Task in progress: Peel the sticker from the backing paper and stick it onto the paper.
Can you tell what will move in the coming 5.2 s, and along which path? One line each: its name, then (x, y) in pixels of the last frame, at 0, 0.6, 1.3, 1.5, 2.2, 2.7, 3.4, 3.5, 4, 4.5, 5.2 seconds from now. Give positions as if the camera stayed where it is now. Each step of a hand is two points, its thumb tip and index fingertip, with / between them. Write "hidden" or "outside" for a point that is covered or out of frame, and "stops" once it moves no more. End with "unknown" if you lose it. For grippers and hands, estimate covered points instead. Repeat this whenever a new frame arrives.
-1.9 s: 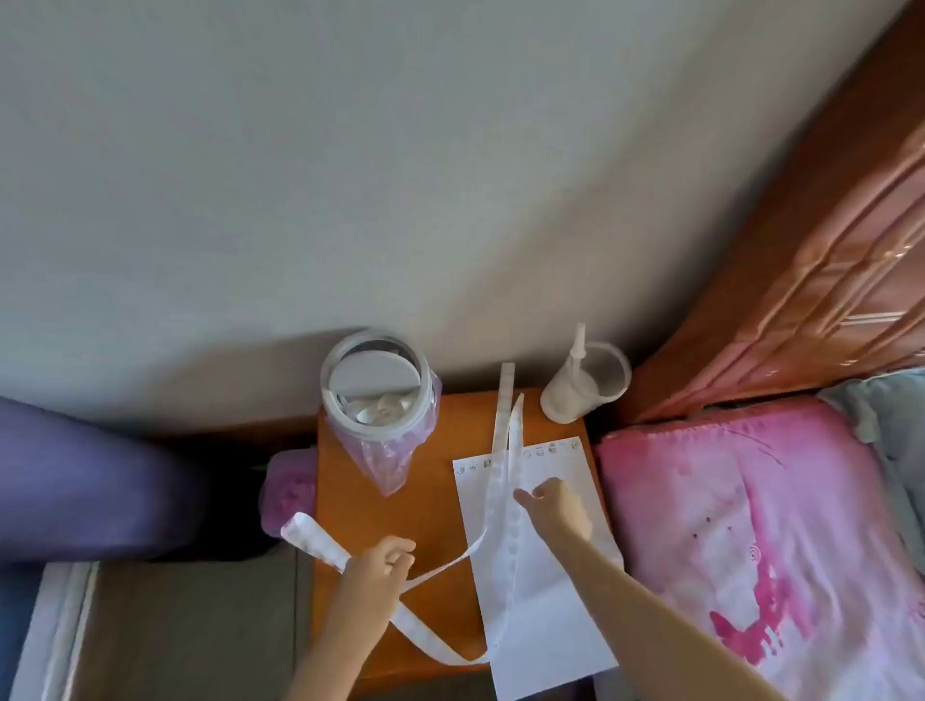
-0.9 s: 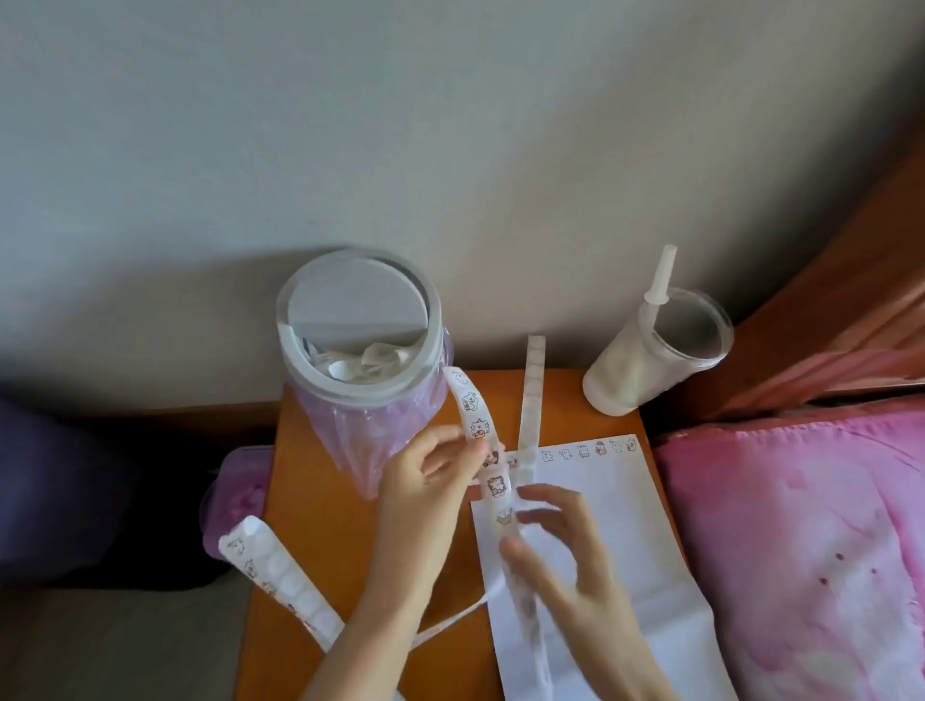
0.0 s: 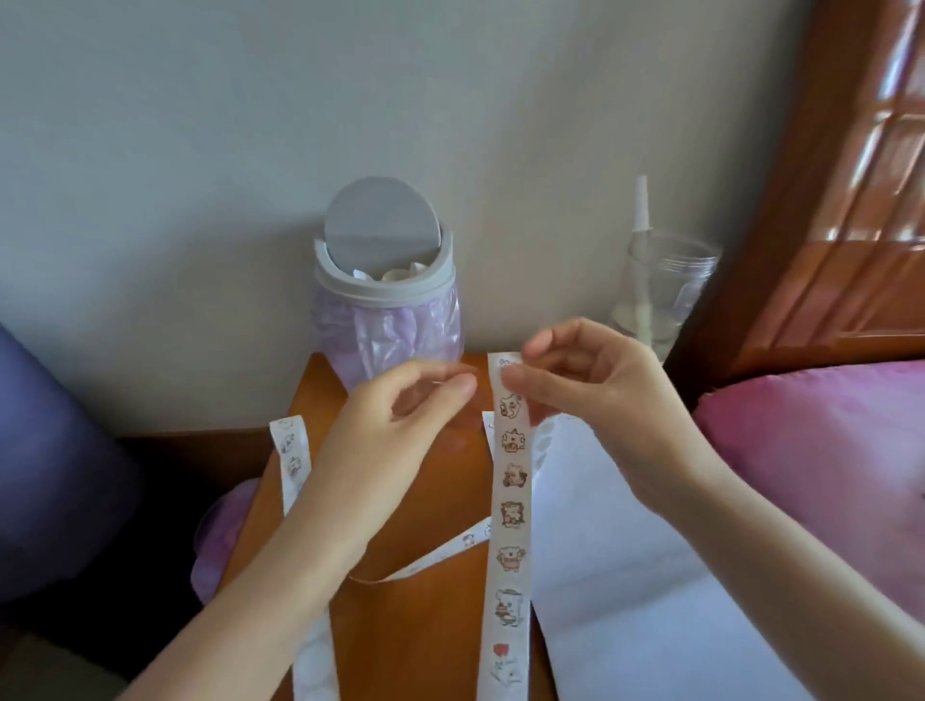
long sticker backing strip: (510, 558) (457, 669) (522, 654) (517, 652) (486, 651) (485, 657) (497, 652) (498, 648) (506, 643) (509, 650) (516, 655)
round pale cartoon sticker: (506, 364) (470, 478) (490, 490) (492, 494) (499, 515) (503, 515) (498, 502) (496, 494) (491, 485) (490, 494) (566, 459)
round cartoon animal sticker: (509, 406) (470, 519) (497, 526) (497, 535) (494, 551) (497, 553) (497, 539) (495, 534) (496, 525) (493, 535) (534, 572)
round cartoon animal sticker: (513, 441) (471, 563) (502, 562) (501, 577) (492, 593) (494, 595) (498, 582) (496, 575) (501, 567) (499, 577) (526, 612)
round dark cartoon sticker: (515, 476) (469, 609) (512, 603) (511, 621) (489, 641) (488, 643) (499, 628) (498, 620) (505, 613) (505, 622) (516, 655)
round sticker with square cartoon: (512, 513) (459, 660) (523, 648) (522, 669) (482, 691) (480, 691) (497, 679) (499, 670) (509, 662) (511, 670) outside
round cartoon bear sticker: (510, 558) outside outside outside outside outside outside outside outside outside outside
left hand: (473, 371)/(485, 363) (453, 461)/(471, 466) (476, 477)/(496, 486) (479, 479)/(498, 495) (490, 490)/(511, 508) (491, 489)/(509, 508) (489, 479)/(503, 484) (487, 474)/(500, 478) (483, 469)/(499, 471) (478, 478)/(501, 485) (535, 514)/(548, 528)
right hand: (506, 375)/(521, 360) (488, 479)/(484, 466) (496, 484)/(494, 478) (494, 485)/(486, 481) (494, 501)/(489, 496) (500, 504)/(498, 492) (497, 487)/(494, 484) (497, 486)/(497, 478) (501, 480)/(497, 480) (493, 487)/(494, 488) (566, 456)/(566, 456)

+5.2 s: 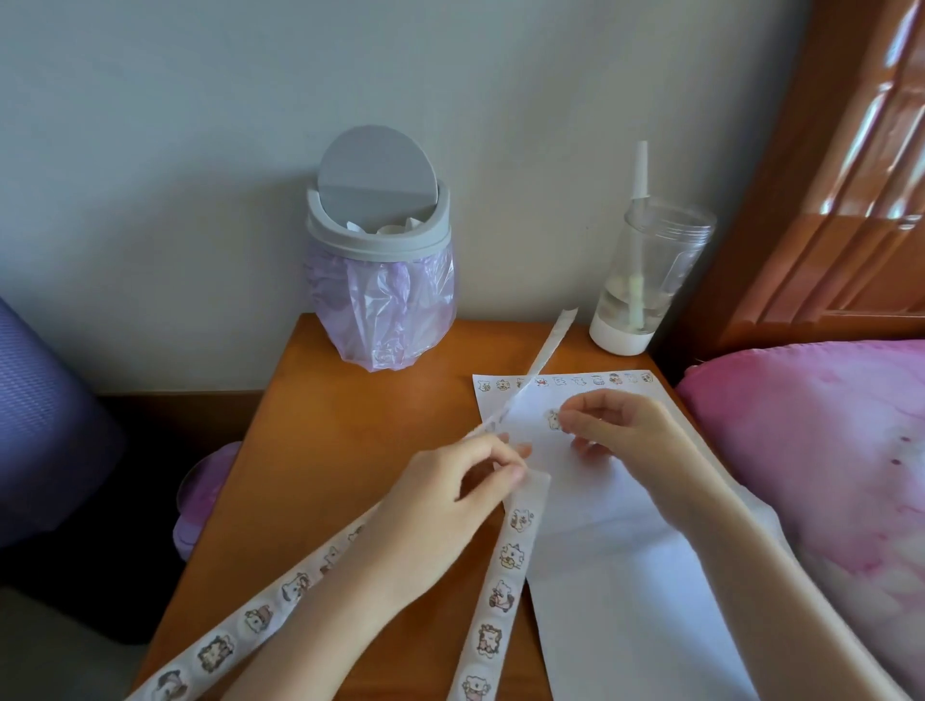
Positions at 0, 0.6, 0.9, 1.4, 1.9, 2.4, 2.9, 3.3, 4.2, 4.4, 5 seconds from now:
long sticker backing strip: (500, 595) (487, 583) (500, 576) (509, 581) (510, 581) (510, 582) (511, 584) (510, 584) (496, 558) (519, 559) (527, 553)
round pale cartoon sticker: (555, 419) (561, 443) (548, 411) (499, 405) (498, 411) (498, 411) (496, 411) (495, 412) hidden hidden hidden
round cartoon animal sticker: (520, 520) (492, 500) (508, 499) (516, 530) (517, 529) (517, 529) (518, 531) (517, 532) (483, 448) (486, 438) (490, 437)
round cartoon animal sticker: (512, 556) (490, 530) (505, 531) (512, 561) (514, 561) (513, 563) (513, 564) (513, 566) (488, 481) (495, 469) (498, 467)
round dark cartoon sticker: (500, 595) (488, 563) (501, 568) (506, 601) (508, 600) (507, 601) (507, 602) (507, 603) (493, 517) (505, 503) (512, 499)
round sticker with square cartoon: (488, 639) (485, 602) (496, 610) (497, 643) (499, 643) (499, 646) (500, 646) (499, 648) (496, 556) (514, 540) (523, 534)
round cartoon bear sticker: (476, 687) (482, 649) (491, 658) hidden hidden hidden hidden hidden (500, 600) (524, 582) (534, 576)
left hand: (523, 465)/(535, 480) (484, 446)/(486, 463) (507, 448)/(514, 461) (524, 479)/(533, 490) (520, 477)/(525, 494) (517, 475)/(523, 487) (520, 477)/(525, 487) (517, 475)/(520, 488) (467, 405)/(481, 414) (464, 401)/(482, 418) (472, 410)/(495, 425)
right hand: (555, 416)/(555, 416) (562, 440)/(561, 437) (548, 406)/(544, 406) (498, 398)/(501, 399) (494, 404)/(499, 403) (492, 402)/(497, 401) (492, 404)/(497, 402) (497, 401)/(504, 390) (489, 442)/(505, 430) (492, 436)/(500, 424) (494, 426)/(488, 424)

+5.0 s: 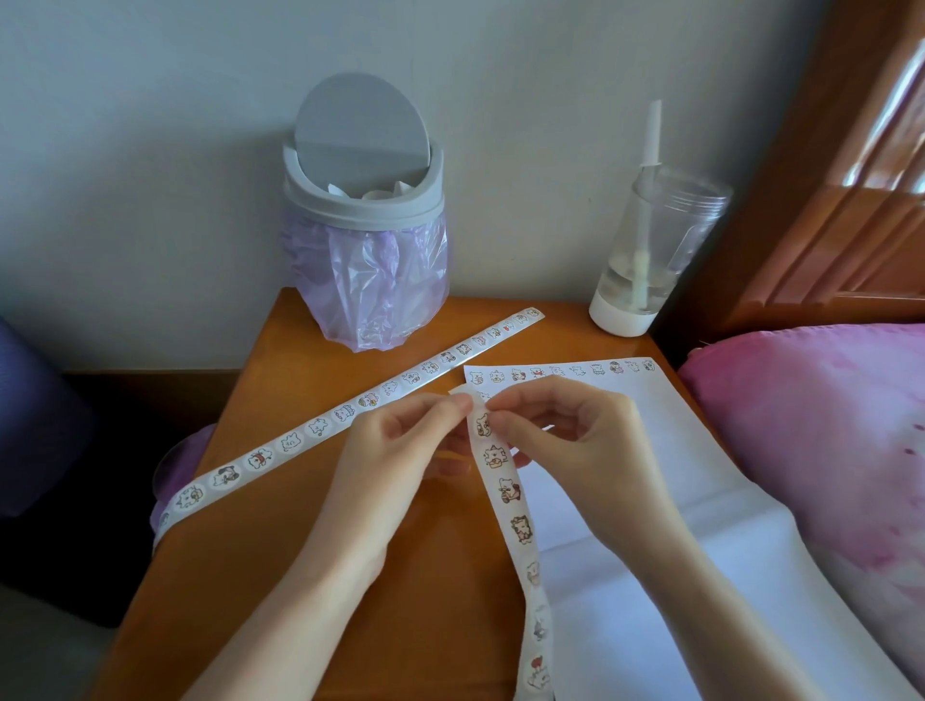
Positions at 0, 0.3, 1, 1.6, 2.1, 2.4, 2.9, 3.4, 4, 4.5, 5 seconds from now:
long sticker backing strip: (525, 549) (516, 557) (516, 559) (515, 574) (514, 575) (514, 575) (514, 576) (514, 576) (513, 576) (500, 567) (483, 556)
round cartoon animal sticker: (486, 425) (484, 433) (484, 434) (518, 388) (505, 394) stops
round cartoon animal sticker: (494, 457) (491, 466) (493, 465) (499, 497) (497, 496) (497, 497) (498, 498) (498, 498) (497, 499) (483, 470) (468, 436)
round dark cartoon sticker: (509, 491) (503, 503) (503, 500) (507, 536) (507, 536) (507, 536) (505, 535) (505, 535) (506, 536) (489, 508) (472, 473)
round sticker with square cartoon: (520, 529) (513, 542) (512, 540) (515, 574) (514, 575) (514, 575) (514, 576) (514, 576) (513, 578) (497, 548) (477, 512)
round cartoon bear sticker: (532, 574) (523, 586) (522, 585) (523, 620) (522, 622) (522, 624) (524, 623) (523, 623) (522, 623) (506, 595) (483, 556)
left hand: (466, 395)/(491, 411) (471, 400)/(495, 416) (464, 398)/(488, 423) (483, 429)/(498, 444) (481, 429)/(497, 448) (480, 429)/(496, 450) (481, 429)/(494, 452) (478, 427)/(491, 452) (479, 427)/(491, 451) (458, 409)/(482, 426) (437, 376)/(469, 401)
right hand: (490, 413)/(484, 410) (486, 417)/(486, 419) (486, 416)/(492, 428) (513, 377)/(517, 382) (501, 380)/(504, 381) (500, 381)/(504, 381) (499, 380)/(502, 382) (500, 381)/(502, 384) (504, 374)/(511, 376) (519, 364)/(512, 371) (471, 438)/(481, 433)

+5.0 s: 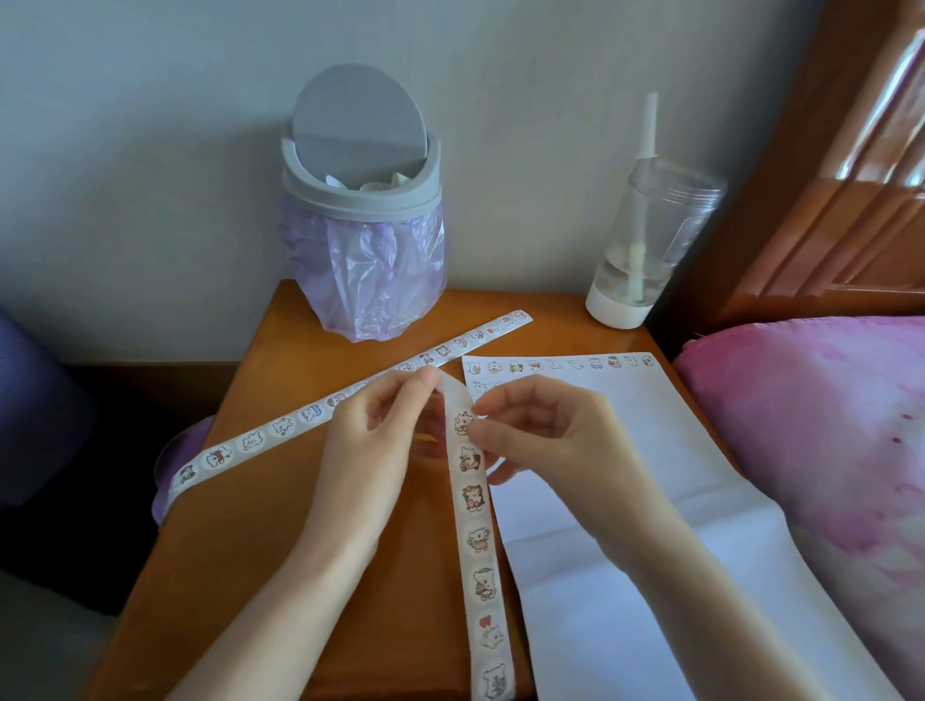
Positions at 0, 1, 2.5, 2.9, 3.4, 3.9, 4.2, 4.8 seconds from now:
long sticker backing strip: (478, 539) (494, 550) (491, 556) (491, 557) (490, 557) (477, 539) (480, 542) (494, 537)
round cartoon animal sticker: (464, 423) (474, 426) (521, 383) (519, 383) (518, 384) hidden hidden hidden
round dark cartoon sticker: (468, 460) (481, 458) (486, 480) (486, 481) (484, 481) (464, 444) (461, 432) (479, 425)
round sticker with square cartoon: (473, 497) (485, 493) (488, 516) (488, 515) (487, 517) (469, 479) (468, 468) (482, 457)
round cartoon bear sticker: (478, 539) (491, 531) (491, 554) (491, 557) (490, 557) (474, 517) (474, 505) (488, 493)
left hand: (433, 365)/(465, 389) (462, 396)/(476, 414) (472, 418)/(483, 438) (471, 416)/(484, 438) (471, 417)/(482, 437) (442, 382)/(461, 394) (439, 371)/(459, 394) (464, 391)/(483, 405)
right hand: (467, 425)/(476, 420) (476, 418)/(481, 421) (517, 372)/(521, 374) (516, 372)/(521, 375) (505, 375)/(524, 366) (472, 392)/(476, 402) (469, 428)/(472, 422) (484, 420)/(485, 419)

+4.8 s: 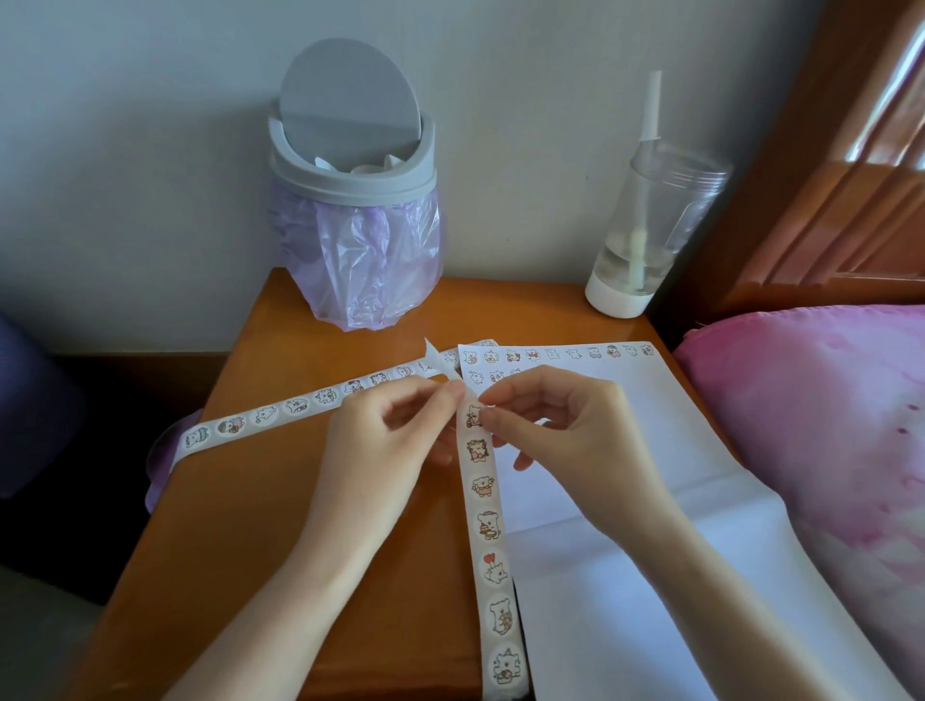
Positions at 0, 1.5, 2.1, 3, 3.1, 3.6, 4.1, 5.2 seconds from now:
long sticker backing strip: (488, 530) (494, 552) (495, 552) (482, 531) (485, 532) (494, 534) (492, 534) (489, 549)
round dark cartoon sticker: (474, 416) (543, 371) (540, 372) hidden hidden hidden hidden (541, 373)
round sticker with square cartoon: (477, 449) (488, 475) (488, 475) (458, 427) (462, 430) (479, 422) (501, 410) (562, 370)
round cartoon bear sticker: (483, 486) (491, 512) (492, 512) (468, 463) (470, 466) (484, 455) (481, 457) (484, 478)
left hand: (459, 382)/(478, 396) (473, 411)/(486, 432) (473, 409)/(483, 434) (429, 362)/(450, 389) (434, 362)/(452, 392) (463, 386)/(485, 408) (458, 390)/(479, 411) (471, 408)/(486, 433)
right hand: (480, 411)/(480, 410) (537, 362)/(540, 364) (533, 365)/(543, 360) (460, 411)/(478, 398) (464, 420)/(476, 405) (484, 413)/(483, 411) (507, 403)/(508, 405) (559, 360)/(563, 362)

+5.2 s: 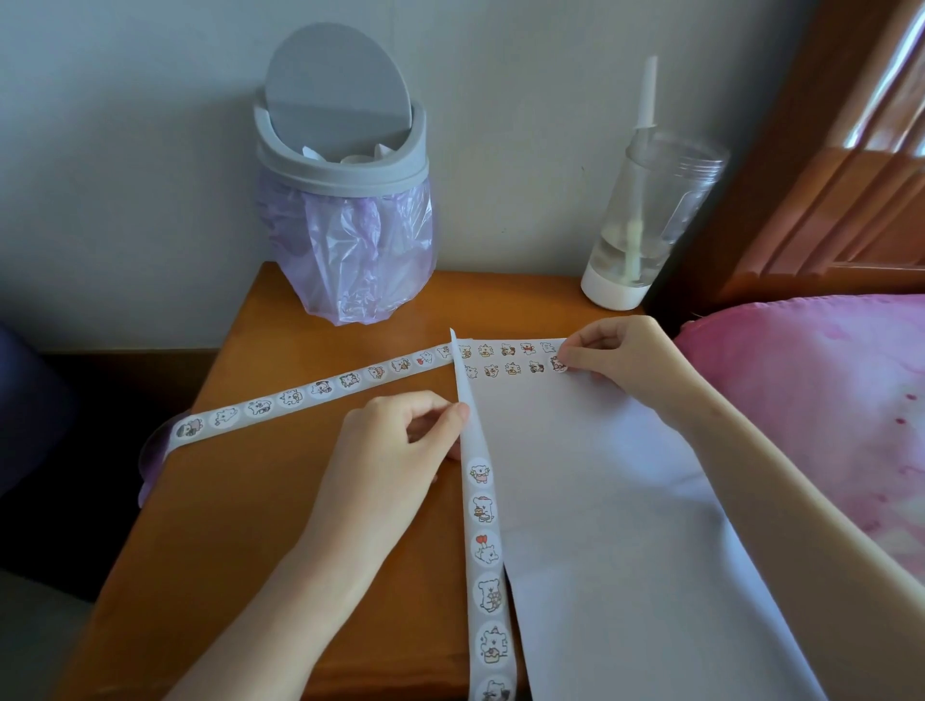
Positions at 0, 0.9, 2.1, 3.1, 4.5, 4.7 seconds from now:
long sticker backing strip: (484, 545) (485, 546) (485, 545) (488, 523) (488, 539) (488, 539)
round cartoon bear sticker: (478, 473) (480, 474) (479, 474) (471, 428) (585, 358) (582, 359)
left hand: (465, 403)/(480, 427) (464, 401)/(478, 430) (464, 402)/(476, 430) (461, 383)/(482, 408) (475, 408)/(490, 430) (472, 408)/(489, 430)
right hand: (555, 354)/(559, 355) (551, 356)/(557, 357) (558, 347)/(566, 333) (479, 425)/(476, 417) (587, 347)/(587, 352) (582, 347)/(582, 354)

